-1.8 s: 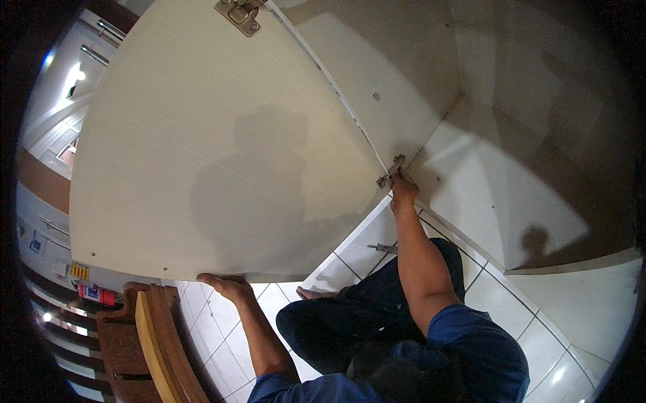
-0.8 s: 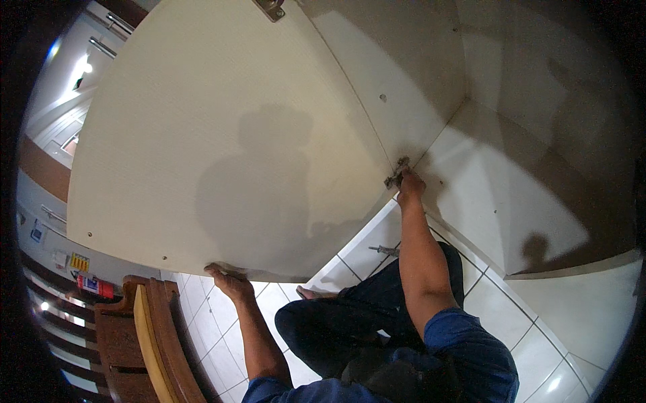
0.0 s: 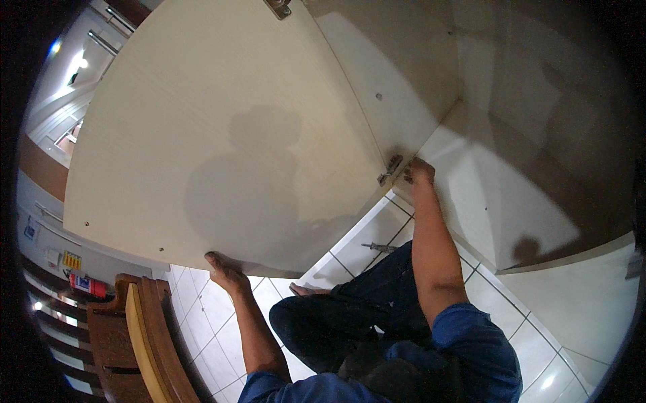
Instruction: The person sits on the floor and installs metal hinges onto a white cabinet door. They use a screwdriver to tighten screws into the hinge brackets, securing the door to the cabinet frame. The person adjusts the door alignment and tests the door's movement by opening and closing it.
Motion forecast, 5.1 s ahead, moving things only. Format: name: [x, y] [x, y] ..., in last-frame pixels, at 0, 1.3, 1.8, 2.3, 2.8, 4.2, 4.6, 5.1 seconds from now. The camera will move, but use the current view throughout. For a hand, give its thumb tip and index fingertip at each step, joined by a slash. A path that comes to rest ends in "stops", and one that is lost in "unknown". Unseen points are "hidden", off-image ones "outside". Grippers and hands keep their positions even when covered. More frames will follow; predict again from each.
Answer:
white cabinet door: [222, 146] [223, 144] [226, 137] [226, 139] [225, 141] [228, 149] [237, 137] [230, 144]
small screw: [434, 179] [434, 179] [438, 180] [419, 163] [404, 160] hidden hidden hidden
left hand: [205, 257]/[221, 260] [201, 260]/[211, 249] [203, 258]/[211, 250] [200, 261]/[205, 250] [204, 262]/[209, 252] [209, 258]/[221, 249] stops
right hand: [411, 160]/[408, 160] [445, 171]/[446, 169] [436, 182]/[439, 179] [417, 168]/[418, 167] [402, 163]/[403, 162] [404, 160]/[407, 161] [403, 162]/[404, 160] [401, 160]/[401, 161]

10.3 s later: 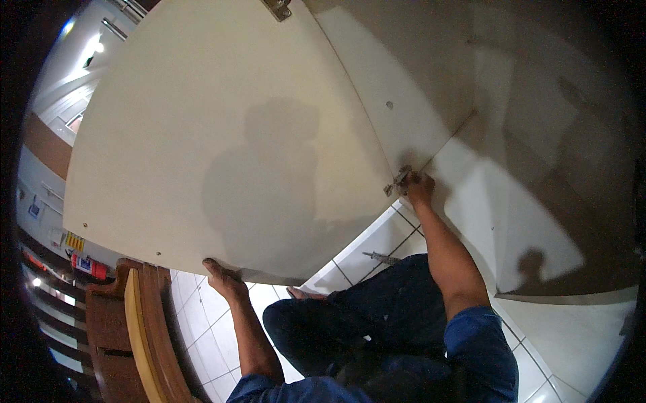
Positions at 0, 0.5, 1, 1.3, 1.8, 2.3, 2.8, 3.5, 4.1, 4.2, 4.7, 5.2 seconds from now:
screwdriver: [384, 259] [384, 259] [384, 259] [384, 259] [381, 268] [395, 241] [442, 188] stops
right hand: [408, 175]/[412, 174] [410, 173]/[412, 175] [404, 238]/[406, 233] [399, 266]/[395, 255] [399, 260]/[398, 255] [403, 241]/[400, 233] [456, 196]/[457, 189] [455, 197]/[455, 191] [450, 201]/[451, 195] [452, 199]/[452, 193] stops

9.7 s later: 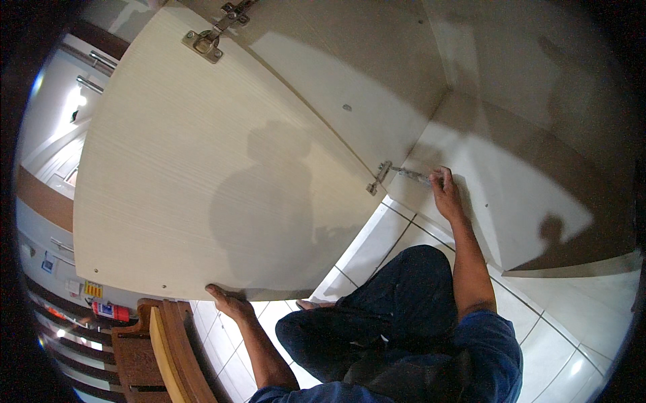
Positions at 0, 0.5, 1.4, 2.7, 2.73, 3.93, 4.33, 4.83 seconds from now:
screwdriver: [417, 176] [416, 175] [418, 178] [417, 175] [418, 176] [410, 173] [403, 173] [426, 190]
right hand: [429, 178]/[434, 177] [429, 176]/[432, 173] [428, 178]/[434, 177] [429, 176]/[433, 175] [429, 177]/[434, 176] [420, 183]/[415, 171] [419, 176]/[418, 173] [435, 200]/[435, 186]

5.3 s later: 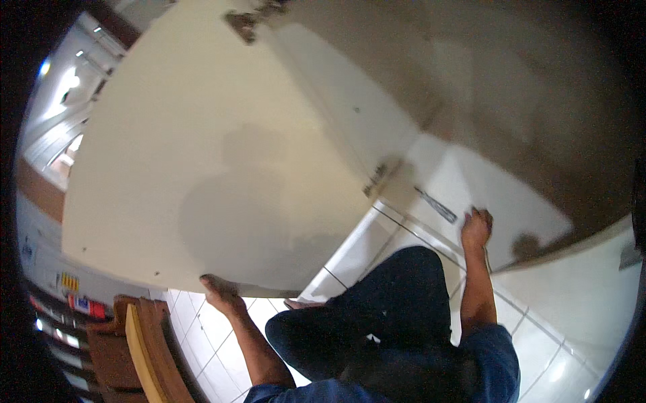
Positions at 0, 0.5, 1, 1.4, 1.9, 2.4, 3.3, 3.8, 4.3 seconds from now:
left hand: [200, 280]/[219, 285] [207, 276]/[214, 269] [209, 276]/[218, 270] [209, 275]/[217, 270] [208, 278]/[218, 273] [210, 280]/[219, 274] [210, 283]/[222, 277] [213, 284]/[223, 278] [216, 272]/[223, 270]
right hand: [468, 214]/[472, 209] [475, 209]/[476, 208] [387, 98]/[385, 90] [298, 18]/[299, 8] [294, 15]/[290, 7] [292, 19]/[295, 7] [292, 14]/[296, 13] [292, 27]/[296, 13] [299, 23]/[299, 7]

